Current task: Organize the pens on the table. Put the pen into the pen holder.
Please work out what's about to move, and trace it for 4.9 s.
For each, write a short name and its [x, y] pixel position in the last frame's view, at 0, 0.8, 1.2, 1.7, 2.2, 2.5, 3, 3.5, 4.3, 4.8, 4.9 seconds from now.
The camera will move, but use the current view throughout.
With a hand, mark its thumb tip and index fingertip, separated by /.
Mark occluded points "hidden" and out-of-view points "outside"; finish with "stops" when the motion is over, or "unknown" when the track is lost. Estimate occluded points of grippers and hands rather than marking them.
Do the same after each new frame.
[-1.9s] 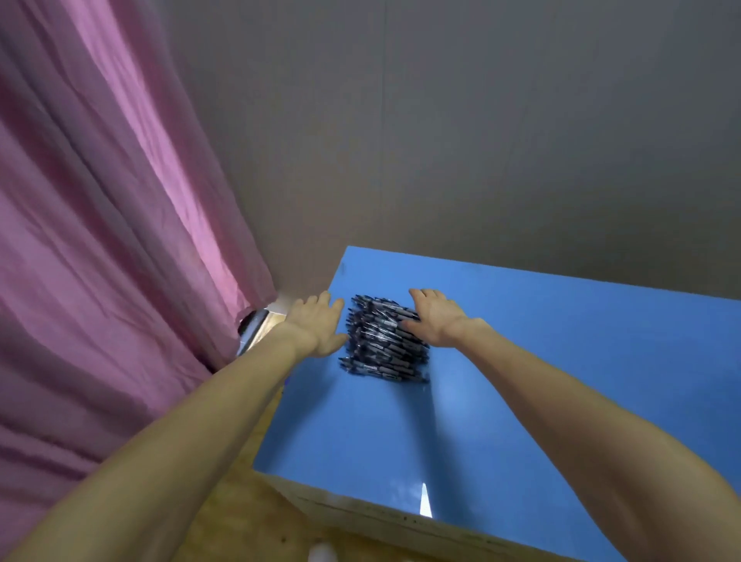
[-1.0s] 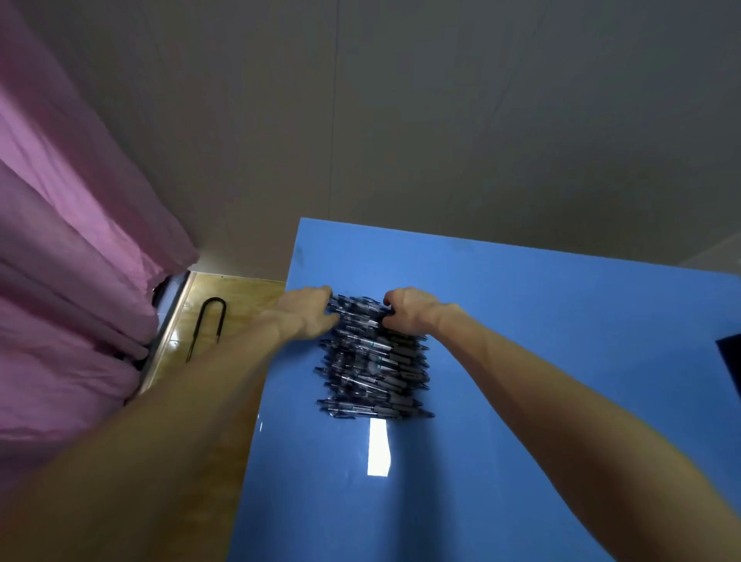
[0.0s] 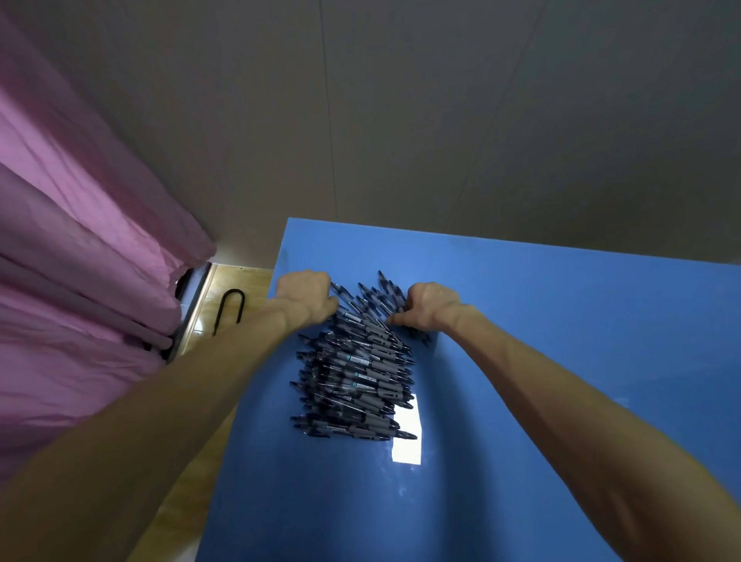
bunch of black pens: [351, 306] [384, 312] [389, 308] [425, 298] [441, 298] [430, 287] [413, 283] [428, 292] outside outside outside
bunch of black pens: [399, 305] [419, 302] [423, 296] [455, 300] [480, 312] [485, 309] [496, 319] [529, 339] outside outside outside
left hand: [332, 293]/[317, 296] [372, 289]/[354, 284] [382, 282]/[358, 277] [444, 297]/[406, 277] [438, 306]/[431, 292] [433, 296]/[422, 290] [417, 274]/[411, 273] [433, 282]/[429, 284] outside outside outside
right hand: [386, 320]/[415, 312] [417, 305]/[439, 313] [422, 297]/[440, 303] [452, 299]/[464, 309] [476, 306]/[496, 313] [483, 309]/[499, 318] [493, 317]/[501, 326] [522, 328]/[529, 349] outside outside outside

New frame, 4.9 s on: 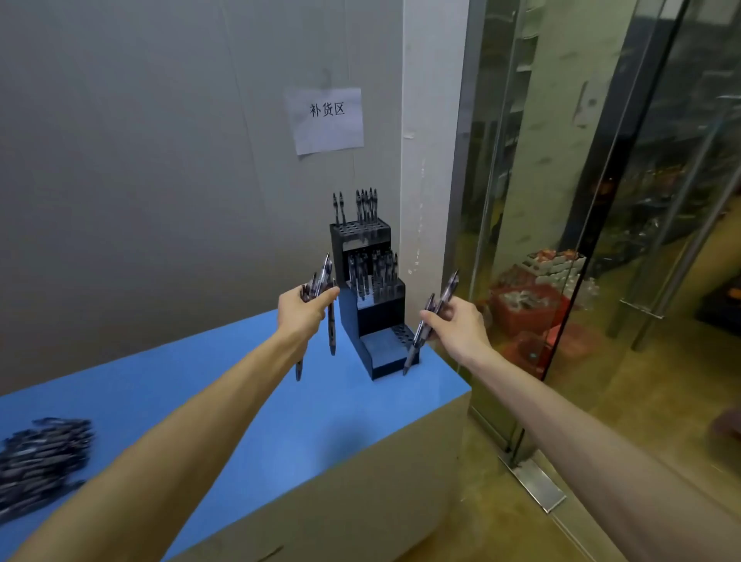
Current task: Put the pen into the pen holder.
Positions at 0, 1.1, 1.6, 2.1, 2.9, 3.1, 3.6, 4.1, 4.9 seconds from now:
bunch of black pens: [321, 301] [344, 248] [348, 247] [346, 257] [347, 268] [348, 267] [328, 274] [342, 257] [348, 261]
bunch of black pens: [431, 320] [384, 236] [373, 241] [372, 244] [361, 249] [360, 255] [372, 235] [377, 240] [370, 255]
left hand: [337, 289]/[321, 302] [362, 243]/[357, 249] [357, 247]/[356, 257] [356, 257]/[354, 265] [359, 273]/[352, 280] [358, 273]/[351, 279] [328, 260]/[330, 266] [351, 252]/[349, 258] [362, 262]/[358, 265]
right hand: [422, 311]/[427, 316] [379, 237]/[383, 240] [368, 241]/[376, 244] [366, 240]/[372, 243] [356, 253]/[362, 252] [361, 262]/[371, 259] [367, 246]/[369, 235] [373, 237]/[374, 231] [366, 251]/[367, 245]

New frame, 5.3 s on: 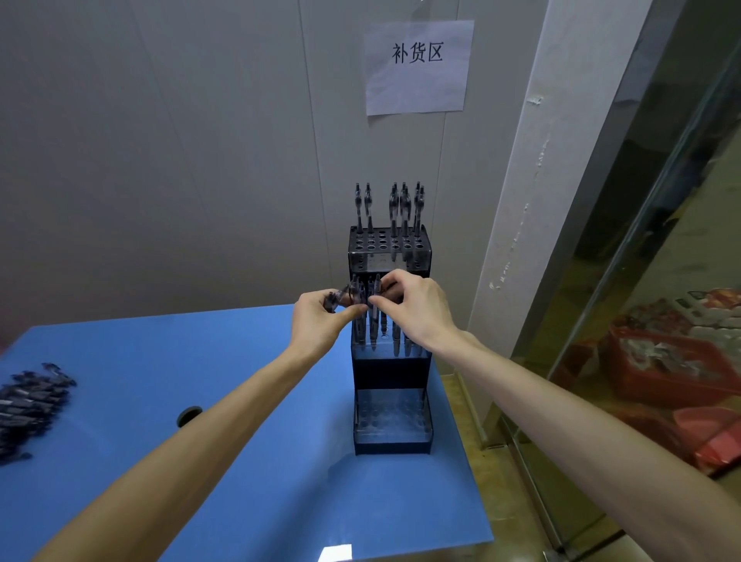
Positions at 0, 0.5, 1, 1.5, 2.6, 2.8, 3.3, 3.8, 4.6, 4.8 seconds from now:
bunch of black pens: [345, 298] [350, 315] [328, 309] [350, 303] [362, 286] [374, 289] [375, 291] [376, 295] [376, 305] hidden
bunch of black pens: [377, 301] [375, 307] [375, 305] [383, 284] [393, 283] [393, 285] [393, 292] [392, 296] [398, 301] hidden
left hand: [367, 307]/[360, 309] [367, 325]/[354, 333] [329, 313]/[327, 312] [368, 256]/[367, 265] [369, 263]/[364, 265] [381, 269]/[369, 270] [388, 282]/[375, 279] [389, 287]/[378, 283] [380, 281]/[381, 288] [375, 282]/[373, 274]
right hand: [371, 296]/[380, 286] [377, 309]/[374, 288] [370, 312]/[371, 279] [378, 259]/[376, 261] [390, 265]/[391, 262] [387, 267]/[389, 264] [386, 272]/[387, 270] [382, 278]/[381, 274] [398, 273]/[394, 275] [403, 271]/[397, 269]

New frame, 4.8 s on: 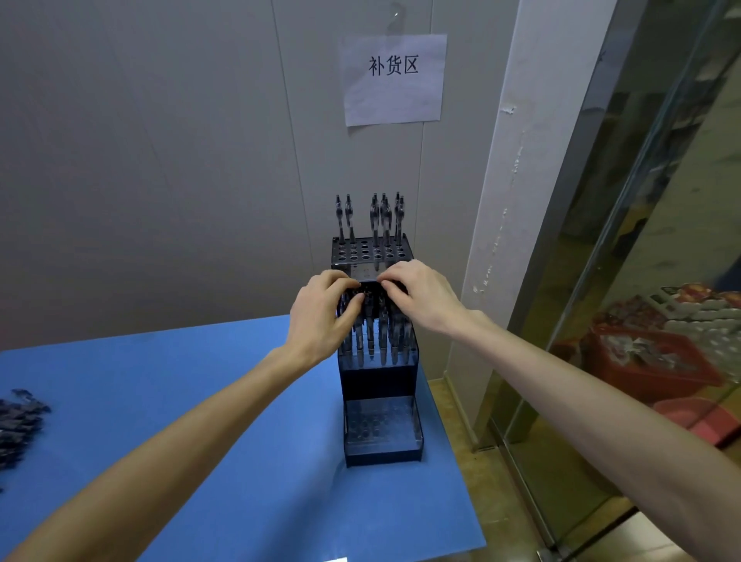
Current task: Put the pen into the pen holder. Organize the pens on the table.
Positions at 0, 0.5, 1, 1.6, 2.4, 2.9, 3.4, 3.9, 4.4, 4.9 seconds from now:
bunch of black pens: hidden hidden hidden hidden hidden hidden outside [13, 395] [16, 393] [24, 387]
left hand: [358, 292]/[356, 284] [369, 336]/[328, 286] [381, 359]/[338, 305] [302, 453]/[262, 392] outside outside outside outside outside [1, 399]/[11, 385]
right hand: [386, 281]/[380, 279] [377, 311]/[370, 285] [380, 320]/[381, 282] [359, 402]/[364, 343] outside outside outside/[26, 386] [16, 400]/[38, 386] [2, 399]/[29, 391] [21, 393]/[34, 381]

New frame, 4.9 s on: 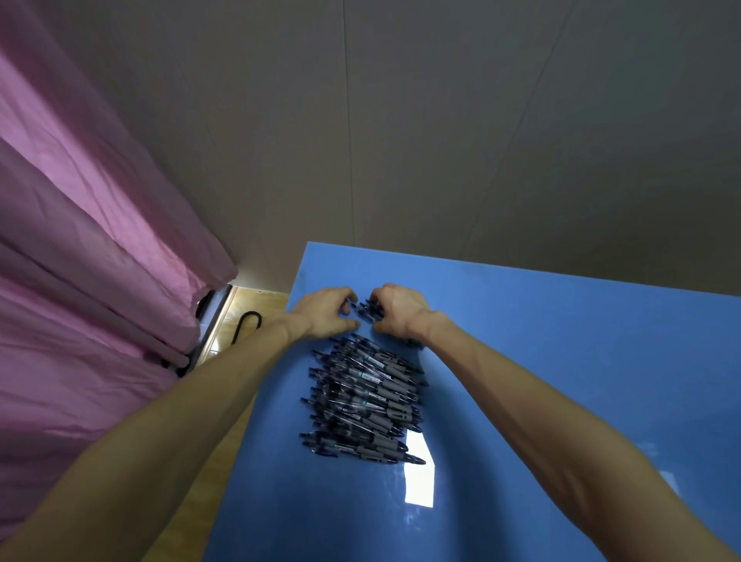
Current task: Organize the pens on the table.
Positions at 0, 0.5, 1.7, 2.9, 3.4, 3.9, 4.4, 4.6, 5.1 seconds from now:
bunch of black pens: [377, 313] [382, 318] [391, 329] [428, 319] [431, 330] [440, 333] [434, 337] [434, 336] [442, 327]
bunch of black pens: hidden [365, 346] [366, 342] [395, 327] [402, 330] [399, 333] [388, 322] [386, 318] [377, 309]
left hand: [359, 323]/[353, 301] [354, 344]/[357, 319] [354, 347]/[363, 331] [388, 308]/[367, 294] [413, 322]/[379, 287] [405, 321]/[372, 297] [396, 316]/[364, 300] [392, 311]/[370, 303] [374, 305]/[365, 298]
right hand: [376, 321]/[377, 303] [386, 327]/[383, 305] [389, 336]/[388, 316] [414, 319]/[440, 307] [419, 323]/[443, 327] [429, 329]/[448, 332] [425, 328]/[439, 321] [424, 327]/[441, 321] [439, 328]/[450, 333]

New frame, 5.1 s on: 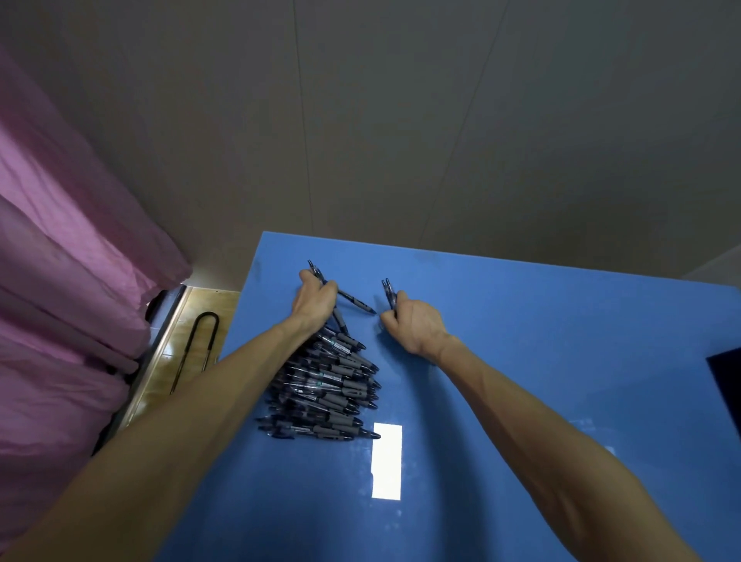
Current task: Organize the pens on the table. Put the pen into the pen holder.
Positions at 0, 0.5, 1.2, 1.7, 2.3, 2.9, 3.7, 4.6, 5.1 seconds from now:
bunch of black pens: [395, 308] [437, 313] [482, 315] outside hidden hidden outside outside outside
bunch of black pens: [332, 294] [344, 268] [367, 283] [523, 488] outside outside outside outside outside
left hand: [329, 290]/[321, 284] [336, 251]/[333, 247] [369, 274]/[359, 272] [555, 482]/[512, 480] outside unknown
right hand: [392, 311]/[403, 315] [426, 296]/[421, 312] [476, 291]/[462, 310] [721, 524]/[697, 532] outside unknown

